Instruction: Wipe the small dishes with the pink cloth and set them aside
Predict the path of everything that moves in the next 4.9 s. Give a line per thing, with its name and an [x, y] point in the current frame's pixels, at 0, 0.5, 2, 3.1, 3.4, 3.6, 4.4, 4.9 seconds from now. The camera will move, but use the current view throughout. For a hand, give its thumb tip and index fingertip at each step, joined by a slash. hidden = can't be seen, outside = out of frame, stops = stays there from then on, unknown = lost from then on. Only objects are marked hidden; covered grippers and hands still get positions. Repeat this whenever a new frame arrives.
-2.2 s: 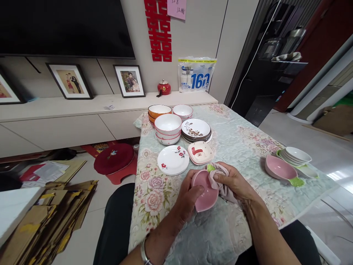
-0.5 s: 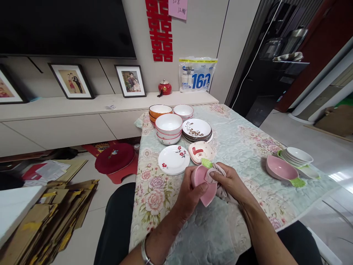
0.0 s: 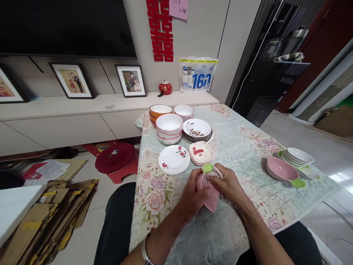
small pink dish with green leaf handle: [209, 188] [206, 186] [205, 186] [207, 184] [205, 182] [206, 185] [201, 183] [204, 178]
pale pink cloth: [215, 175] [212, 174] [211, 172] [216, 170] [218, 174] [211, 169] [204, 172] [204, 189]
left hand: [215, 188]/[210, 171] [208, 182]/[203, 171] [202, 174]/[203, 169] [196, 168]/[201, 168] [193, 166]/[200, 165] [197, 169]/[205, 168] [196, 169]/[203, 168] [200, 173]/[202, 165]
right hand: [208, 175]/[209, 177] [207, 177]/[205, 175] [208, 174]/[208, 177] [210, 169]/[208, 171] [221, 165]/[216, 160] [210, 173]/[209, 173] [203, 181]/[195, 179] [203, 190]/[201, 196]

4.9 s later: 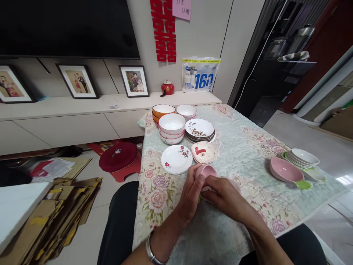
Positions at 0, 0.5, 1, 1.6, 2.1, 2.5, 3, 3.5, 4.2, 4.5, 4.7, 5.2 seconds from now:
small pink dish with green leaf handle: [206, 177] [204, 181] [203, 183] [206, 181] [206, 182] [206, 181] [203, 180] [203, 182] [205, 175] [214, 184] [216, 182] [210, 178]
pale pink cloth: [206, 189] [211, 175] [203, 169] [223, 187] [222, 188] [223, 181] [207, 182] [205, 175] [224, 187] [234, 193] [235, 191] [222, 172]
left hand: [202, 173]/[204, 165] [197, 170]/[201, 165] [201, 171]/[204, 166] [199, 173]/[203, 166] [203, 175]/[204, 167] [198, 169]/[201, 167] [199, 172]/[204, 168] [201, 172]/[205, 167] [194, 165]/[210, 171] [206, 176]/[212, 169] [217, 188]/[218, 177] [215, 184]/[214, 179]
right hand: [205, 190]/[203, 196] [211, 175]/[208, 176] [204, 178]/[202, 180] [213, 171]/[216, 171] [212, 171]/[214, 172] [219, 167]/[217, 162] [203, 183]/[197, 181] [206, 179]/[201, 174] [205, 189]/[198, 189] [220, 183]/[215, 175] [227, 175]/[223, 168] [219, 168]/[215, 164]

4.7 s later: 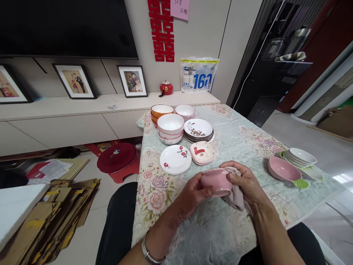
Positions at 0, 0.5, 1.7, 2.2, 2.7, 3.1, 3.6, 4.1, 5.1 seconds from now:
small pink dish with green leaf handle: [216, 182] [209, 178] [212, 183] [205, 179] [209, 180] [200, 182] [198, 179] [205, 178] [204, 181]
pale pink cloth: [235, 191] [222, 172] [220, 180] [205, 170] [221, 194] [202, 176] [202, 174] [218, 194] [209, 175]
left hand: [216, 189]/[217, 177] [215, 184]/[214, 179] [219, 191]/[214, 191] [216, 187]/[213, 179] [215, 187]/[210, 180] [213, 184]/[210, 182] [211, 182]/[208, 176] [208, 179]/[204, 173] [203, 175]/[202, 171]
right hand: [227, 175]/[222, 168] [218, 168]/[215, 164] [220, 166]/[213, 160] [211, 177]/[209, 160] [217, 166]/[210, 160] [208, 177]/[201, 167] [208, 178]/[201, 167] [214, 168]/[207, 161] [214, 176]/[209, 176]

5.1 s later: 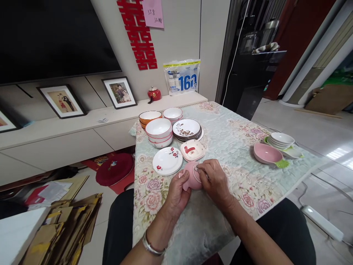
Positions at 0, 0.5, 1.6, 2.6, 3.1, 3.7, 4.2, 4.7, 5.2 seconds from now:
small pink dish with green leaf handle: [193, 176] [193, 179] hidden hidden [194, 182] [200, 180] [203, 179] [199, 180] [191, 180]
pale pink cloth: [197, 170] [199, 172] [190, 184] [212, 196] [200, 180] [215, 193] [217, 193] [213, 196] [221, 180]
right hand: [201, 170]/[197, 171] [203, 171]/[201, 174] [194, 180]/[192, 186] [203, 171]/[195, 170] [201, 174]/[192, 169] [207, 165]/[199, 160] [211, 162]/[203, 158] [206, 169]/[197, 160] [198, 179]/[188, 164]

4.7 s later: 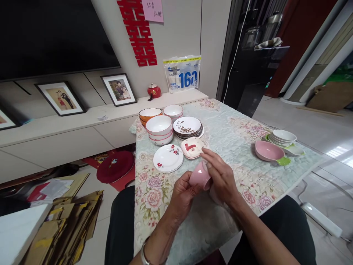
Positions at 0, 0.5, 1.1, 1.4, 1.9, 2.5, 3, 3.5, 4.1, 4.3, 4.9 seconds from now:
small pink dish with green leaf handle: [200, 177] [192, 177] [202, 174] [198, 177] [201, 178] [201, 174] [193, 177] [199, 175] [195, 173] stops
pale pink cloth: [214, 193] [222, 177] [216, 189] [212, 194] [216, 194] [216, 191] [197, 173] [215, 192] [215, 188] [214, 190] [214, 193]
left hand: [202, 185]/[201, 180] [200, 181]/[198, 176] [201, 183]/[200, 176] [203, 185]/[202, 178] [206, 188]/[204, 184] [200, 183]/[199, 174] [201, 184]/[200, 178] [200, 182]/[197, 173] [196, 178]/[194, 167] [198, 179]/[196, 169] [196, 177]/[194, 165]
right hand: [207, 166]/[198, 157] [199, 176]/[189, 160] [210, 163]/[203, 156] [205, 168]/[196, 158] [209, 166]/[199, 160] [209, 161]/[208, 166] [199, 173]/[191, 165] [208, 161]/[199, 157] [210, 159]/[208, 155] [209, 161]/[208, 161] [204, 166]/[199, 166]

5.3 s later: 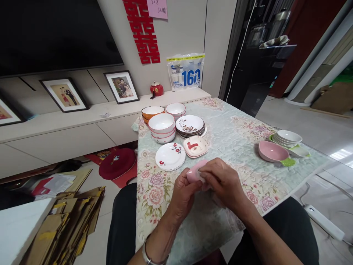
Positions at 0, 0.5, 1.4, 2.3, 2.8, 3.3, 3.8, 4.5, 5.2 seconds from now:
left hand: [203, 182]/[199, 176] [203, 182]/[199, 178] [199, 177]/[198, 175] [200, 178]/[200, 175] [204, 181]/[203, 178] [202, 180]/[204, 175] [205, 182]/[207, 179] [198, 176]/[199, 169] [201, 178]/[202, 175]
right hand: [205, 171]/[199, 172] [208, 165]/[205, 167] [205, 167]/[202, 170] [208, 161]/[208, 165] [209, 162]/[208, 165] [207, 166]/[203, 165] [208, 166]/[204, 168] [204, 169]/[202, 173] [210, 161]/[210, 162]

